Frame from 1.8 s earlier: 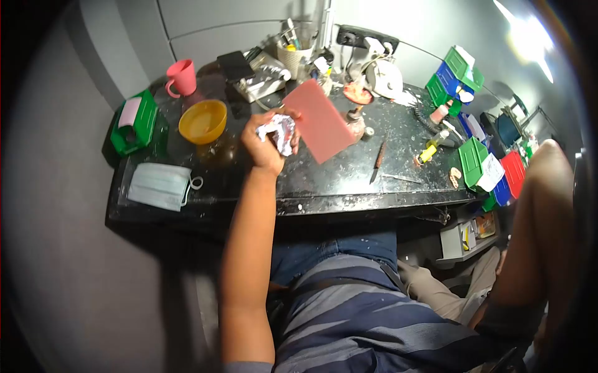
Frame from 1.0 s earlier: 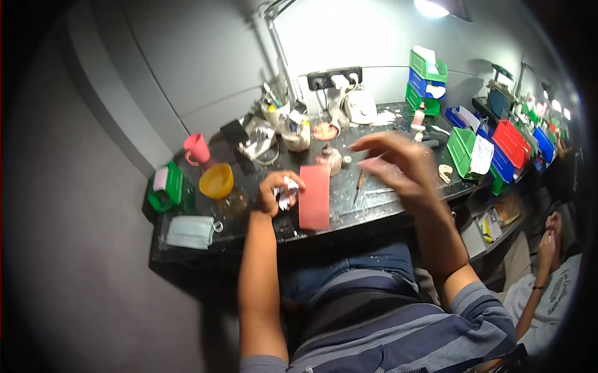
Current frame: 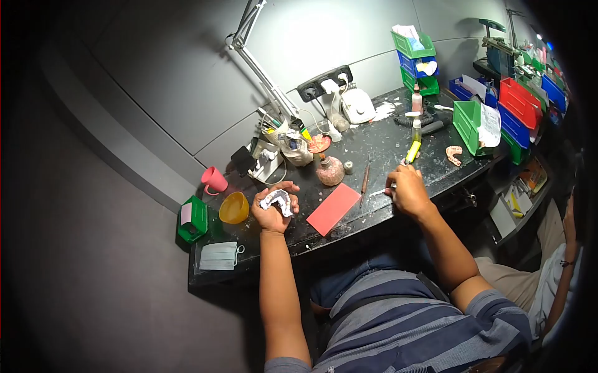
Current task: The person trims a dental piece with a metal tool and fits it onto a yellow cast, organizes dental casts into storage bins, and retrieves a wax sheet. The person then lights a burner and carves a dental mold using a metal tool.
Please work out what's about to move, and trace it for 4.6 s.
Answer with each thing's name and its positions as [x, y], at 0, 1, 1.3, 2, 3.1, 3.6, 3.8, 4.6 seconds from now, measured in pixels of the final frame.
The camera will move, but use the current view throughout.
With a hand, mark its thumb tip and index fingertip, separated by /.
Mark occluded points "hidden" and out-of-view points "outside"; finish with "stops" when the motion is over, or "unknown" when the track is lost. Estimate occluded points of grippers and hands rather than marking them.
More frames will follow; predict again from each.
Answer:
white dental cast: [278, 201] [296, 202] [291, 198] [292, 192] [290, 175] [292, 169] [296, 168] [299, 169]
thin silver metal carver: [383, 191] [372, 164] [374, 169] [371, 190] stops
wooden-handled wax knife: [365, 179] hidden hidden [376, 163] [354, 134] [347, 140] stops
left hand: [264, 188]/[289, 181] [273, 177]/[307, 186] [260, 181]/[298, 185] [284, 185]/[292, 178] [302, 179]/[290, 164] [302, 176]/[291, 160] [308, 179]/[292, 159] [313, 182]/[296, 156]
right hand: [390, 186]/[392, 183] [376, 167]/[367, 161] [378, 171]/[365, 161] [374, 158]/[372, 152] [358, 128]/[354, 126] [352, 135]/[350, 132] stops

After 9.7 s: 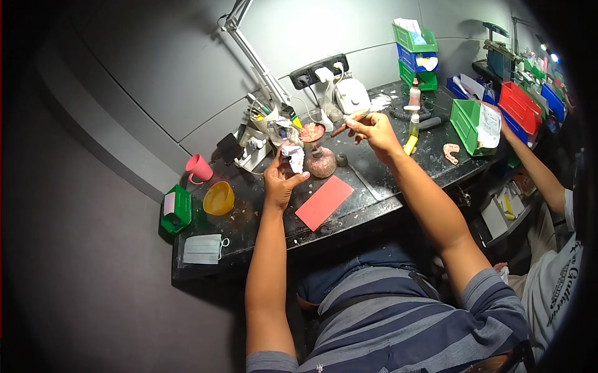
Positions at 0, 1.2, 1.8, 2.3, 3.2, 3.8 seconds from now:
white dental cast: [293, 157] [297, 158] [298, 158] [299, 159] [301, 160] [306, 162]
wooden-handled wax knife: [343, 129] [329, 146] [329, 145] [328, 149] [335, 128] [342, 123]
right hand: [348, 120]/[347, 121] [331, 144]/[329, 141] [330, 142]/[328, 140] [328, 146]/[328, 144] [343, 121]/[341, 120] [343, 117]/[344, 117]

